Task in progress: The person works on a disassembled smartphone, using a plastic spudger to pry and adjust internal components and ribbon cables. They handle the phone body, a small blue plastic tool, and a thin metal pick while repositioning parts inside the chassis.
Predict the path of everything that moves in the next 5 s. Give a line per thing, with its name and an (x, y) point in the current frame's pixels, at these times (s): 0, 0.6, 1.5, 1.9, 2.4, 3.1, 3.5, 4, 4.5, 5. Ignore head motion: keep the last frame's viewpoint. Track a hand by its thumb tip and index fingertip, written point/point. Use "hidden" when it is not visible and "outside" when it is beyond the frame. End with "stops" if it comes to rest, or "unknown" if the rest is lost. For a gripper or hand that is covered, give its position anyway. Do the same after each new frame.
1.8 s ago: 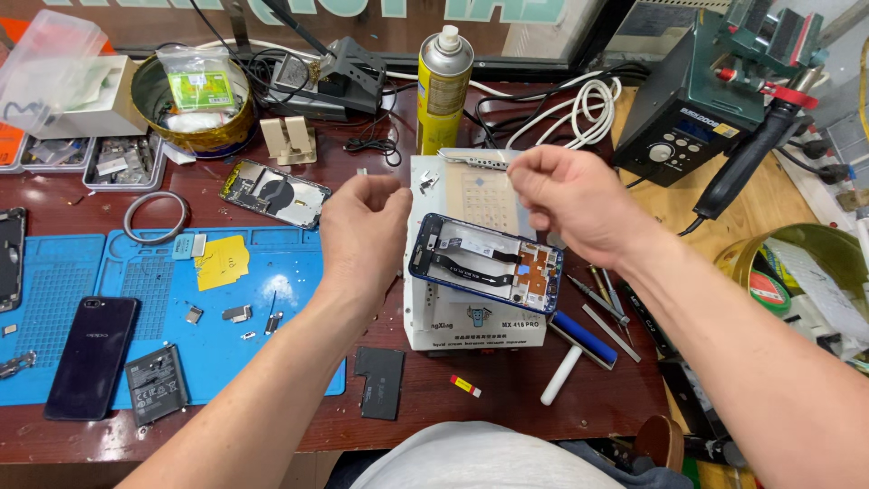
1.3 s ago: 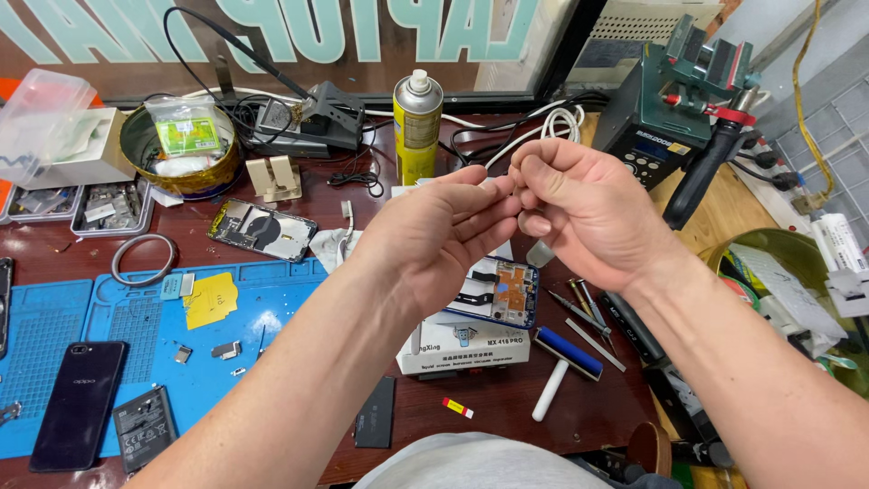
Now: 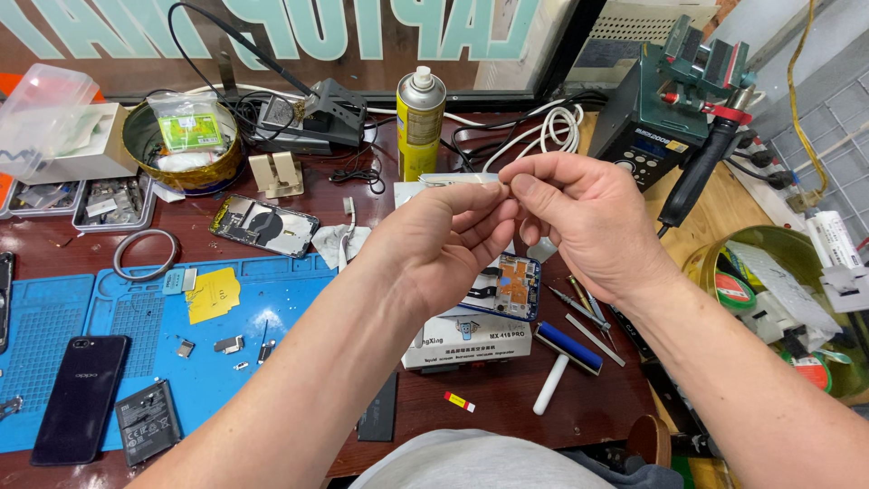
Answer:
blue phone chassis with ribbon cables: (500, 285) (500, 285) (500, 285) (460, 271) (469, 253) (458, 267) stops
left hand: (492, 188)/(495, 190) (454, 194)/(457, 194) (369, 251)/(370, 235) (387, 249)/(402, 252) (377, 235)/(386, 234) (383, 259)/(396, 258) (385, 256)/(399, 254) (384, 257)/(399, 252) (387, 248)/(400, 249) (383, 248)/(401, 248)
right hand: (522, 184)/(505, 178) (551, 170)/(544, 170) (511, 247)/(505, 242) (523, 247)/(508, 259) (538, 205)/(516, 217) (511, 229)/(498, 221) (499, 242)/(485, 231) (504, 240)/(489, 227) (501, 237)/(486, 223) (501, 242)/(487, 234)

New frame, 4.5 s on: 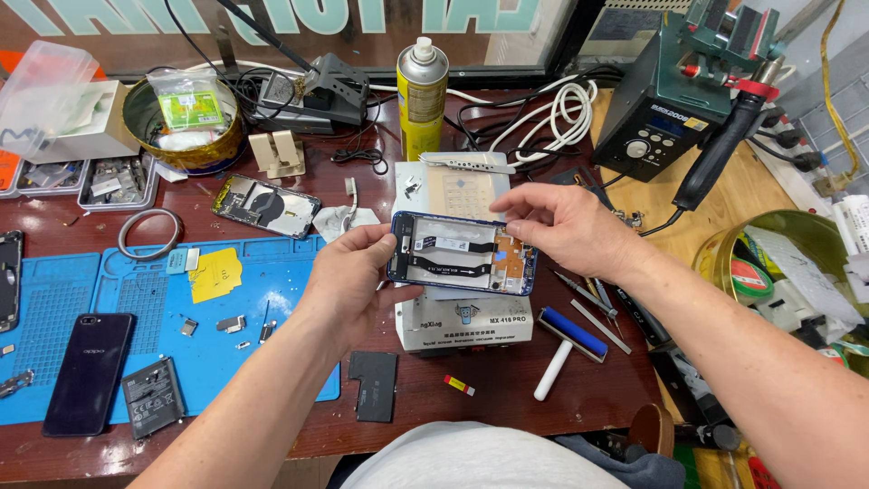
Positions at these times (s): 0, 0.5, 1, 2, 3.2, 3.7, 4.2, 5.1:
left hand: (392, 235)/(406, 236) (389, 235)/(407, 234) (391, 243)/(405, 242) (381, 247)/(397, 240) (385, 239)/(405, 237) (339, 221)/(376, 240) (333, 293)/(332, 292) (329, 292)/(326, 297)
right hand: (510, 226)/(495, 211) (510, 231)/(495, 222) (514, 221)/(502, 203) (521, 231)/(501, 225) (604, 246)/(605, 238) (569, 265)/(572, 267) (522, 206)/(521, 210) (481, 214)/(486, 213)

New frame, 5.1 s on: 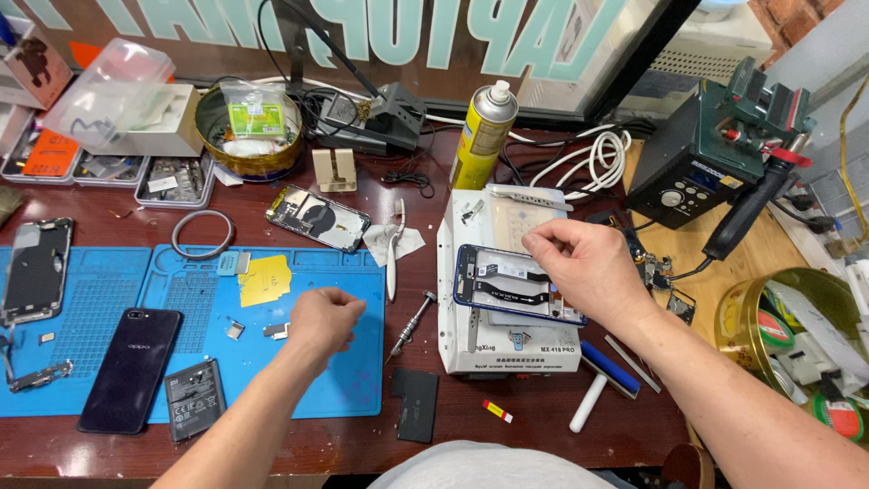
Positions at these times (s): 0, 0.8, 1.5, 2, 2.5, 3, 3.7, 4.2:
flat metal pry strip: (633, 363) (633, 363) (633, 363) (633, 363) (617, 334) (619, 355) stops
left hand: (363, 306)/(359, 312) (445, 267)/(449, 270) (446, 250)/(444, 263) (441, 232)/(446, 256) (436, 231)/(445, 254) (396, 234)/(406, 248) (386, 312)/(383, 312) (429, 233)/(432, 244)
right hand: (529, 239)/(532, 238) (571, 253)/(563, 260) (662, 250)/(655, 252) (642, 335)/(640, 331) (616, 358)/(623, 346) (619, 311)/(616, 311) (577, 260)/(571, 262) (574, 224)/(577, 210)

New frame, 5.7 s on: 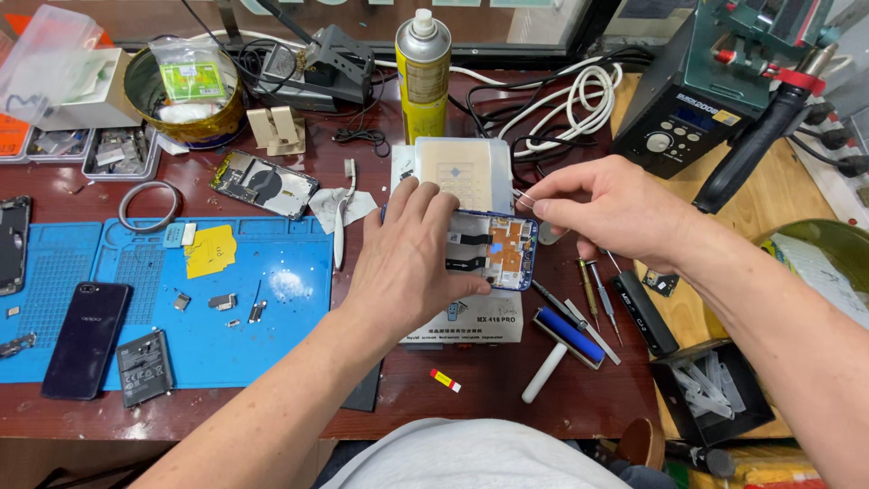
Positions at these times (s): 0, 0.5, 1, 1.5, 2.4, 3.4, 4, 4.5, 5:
perforated silver tweezers: (530, 201) (525, 214) (525, 216) (521, 221) (514, 221) (513, 214) stops
right hand: (531, 208)/(520, 208) (532, 217)/(517, 208) (534, 230)/(520, 209) (528, 225)/(518, 210) (526, 222)/(514, 212) stops

